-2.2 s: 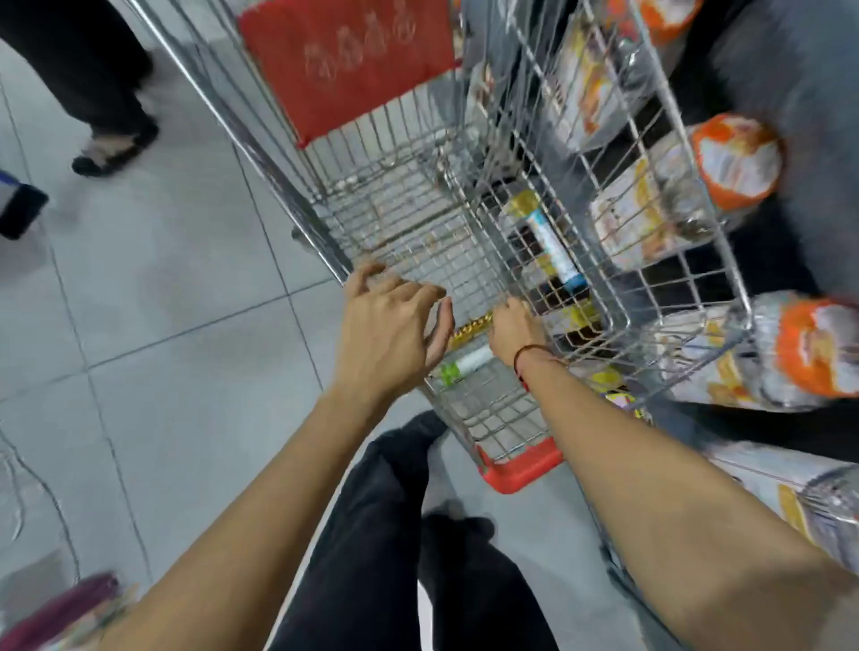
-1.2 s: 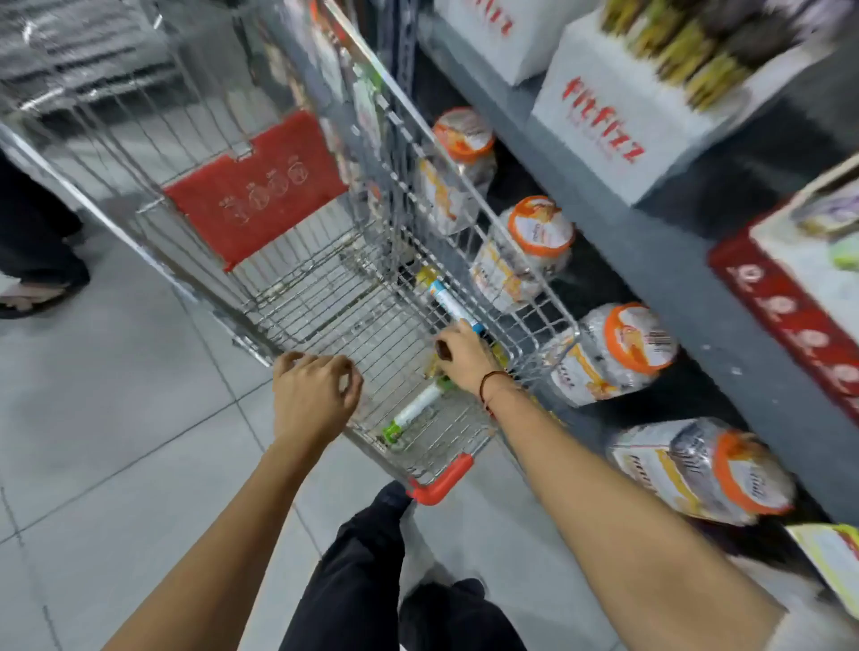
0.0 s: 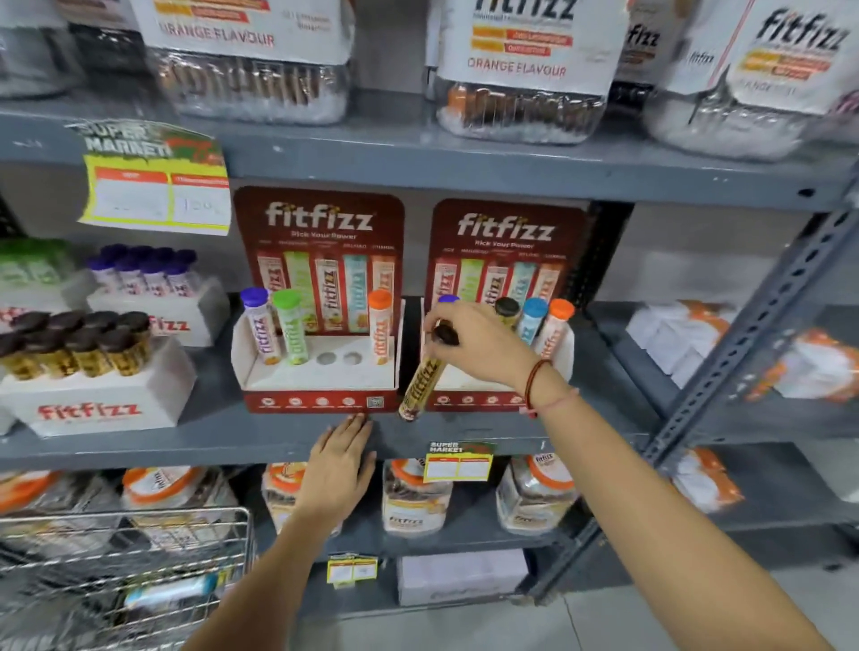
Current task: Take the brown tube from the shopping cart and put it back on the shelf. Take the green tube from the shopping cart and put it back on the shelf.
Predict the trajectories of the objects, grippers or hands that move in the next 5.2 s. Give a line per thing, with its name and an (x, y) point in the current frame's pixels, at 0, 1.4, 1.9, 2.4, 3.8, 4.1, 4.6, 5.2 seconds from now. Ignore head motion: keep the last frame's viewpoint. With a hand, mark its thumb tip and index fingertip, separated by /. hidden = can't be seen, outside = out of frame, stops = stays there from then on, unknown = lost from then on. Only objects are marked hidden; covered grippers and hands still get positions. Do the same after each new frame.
brown tube: (425, 375) (326, 321) stops
green tube: outside outside outside outside outside outside (170, 599) (374, 410)
left hand: (369, 454)/(363, 439) (309, 443)/(302, 427) (306, 445)/(297, 426) (142, 548)/(136, 528) outside outside outside (336, 463)/(330, 440)
right hand: (427, 345)/(423, 333) (312, 303)/(313, 280) (309, 316)/(315, 287) (231, 401)/(230, 390) outside outside (190, 573)/(160, 576) (395, 382)/(365, 369)

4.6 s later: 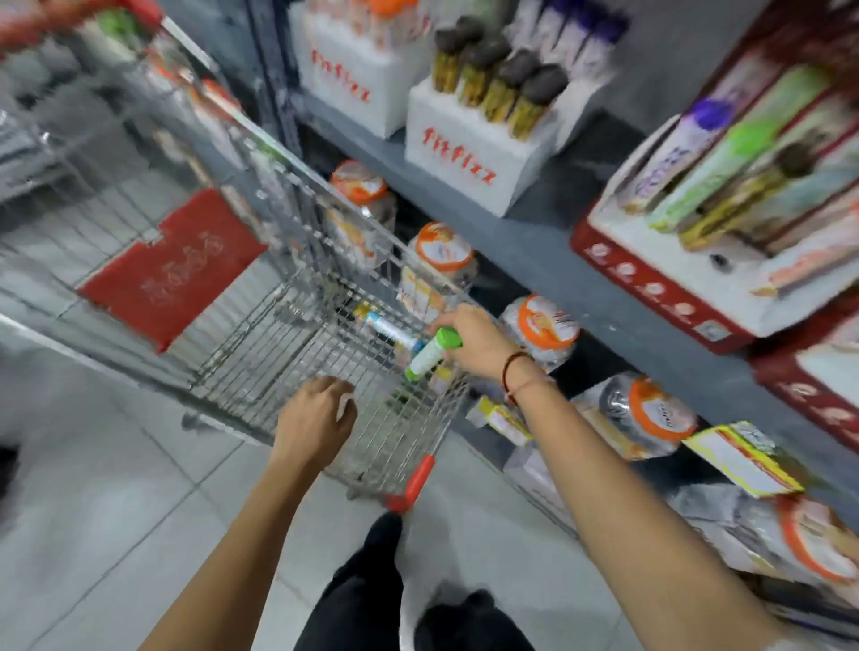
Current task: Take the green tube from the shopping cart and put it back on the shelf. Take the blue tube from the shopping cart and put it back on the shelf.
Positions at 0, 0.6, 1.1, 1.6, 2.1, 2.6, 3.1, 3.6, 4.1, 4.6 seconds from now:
green tube: (431, 354) (805, 360) outside outside outside outside outside outside stops
left hand: (346, 406)/(348, 394) (647, 364)/(640, 335) (675, 402)/(670, 368) (672, 401)/(693, 361) (677, 403)/(681, 364) (674, 402)/(682, 365) (665, 391)/(686, 356) (488, 336)/(484, 309) (313, 380)/(309, 363) (321, 393)/(317, 387)
right hand: (452, 348)/(430, 333) outside/(842, 303) outside outside outside outside outside (658, 287)/(666, 266) (398, 348)/(402, 351) (405, 369)/(417, 349)

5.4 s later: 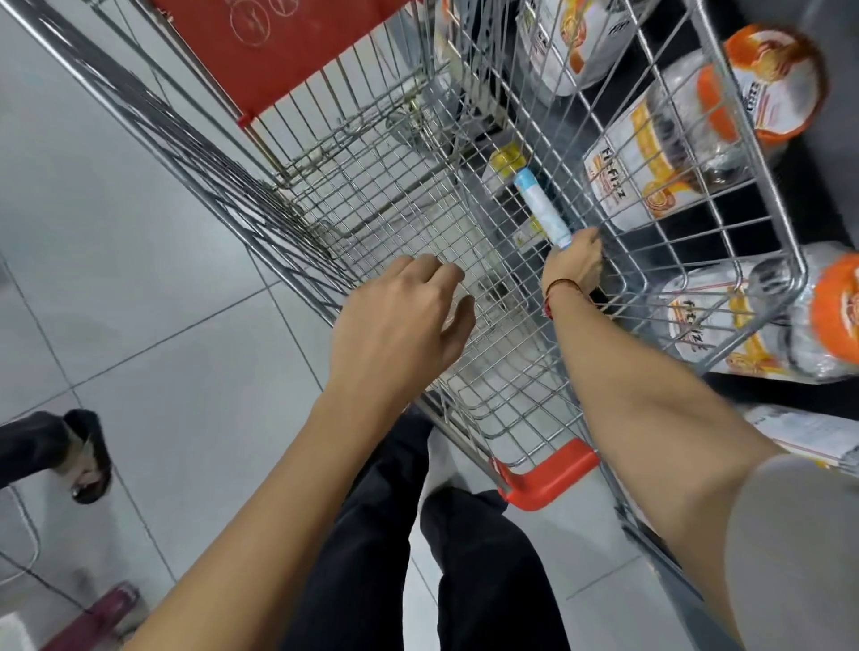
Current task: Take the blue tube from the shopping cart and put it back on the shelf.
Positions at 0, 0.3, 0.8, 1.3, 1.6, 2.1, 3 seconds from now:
blue tube: (544, 211) (542, 214) (592, 208) outside hidden hidden hidden
left hand: (470, 293)/(450, 286) (472, 292)/(454, 280) (472, 299)/(469, 289) outside outside outside outside
right hand: (562, 249)/(584, 239) (548, 252)/(578, 238) (621, 210)/(637, 181) unknown

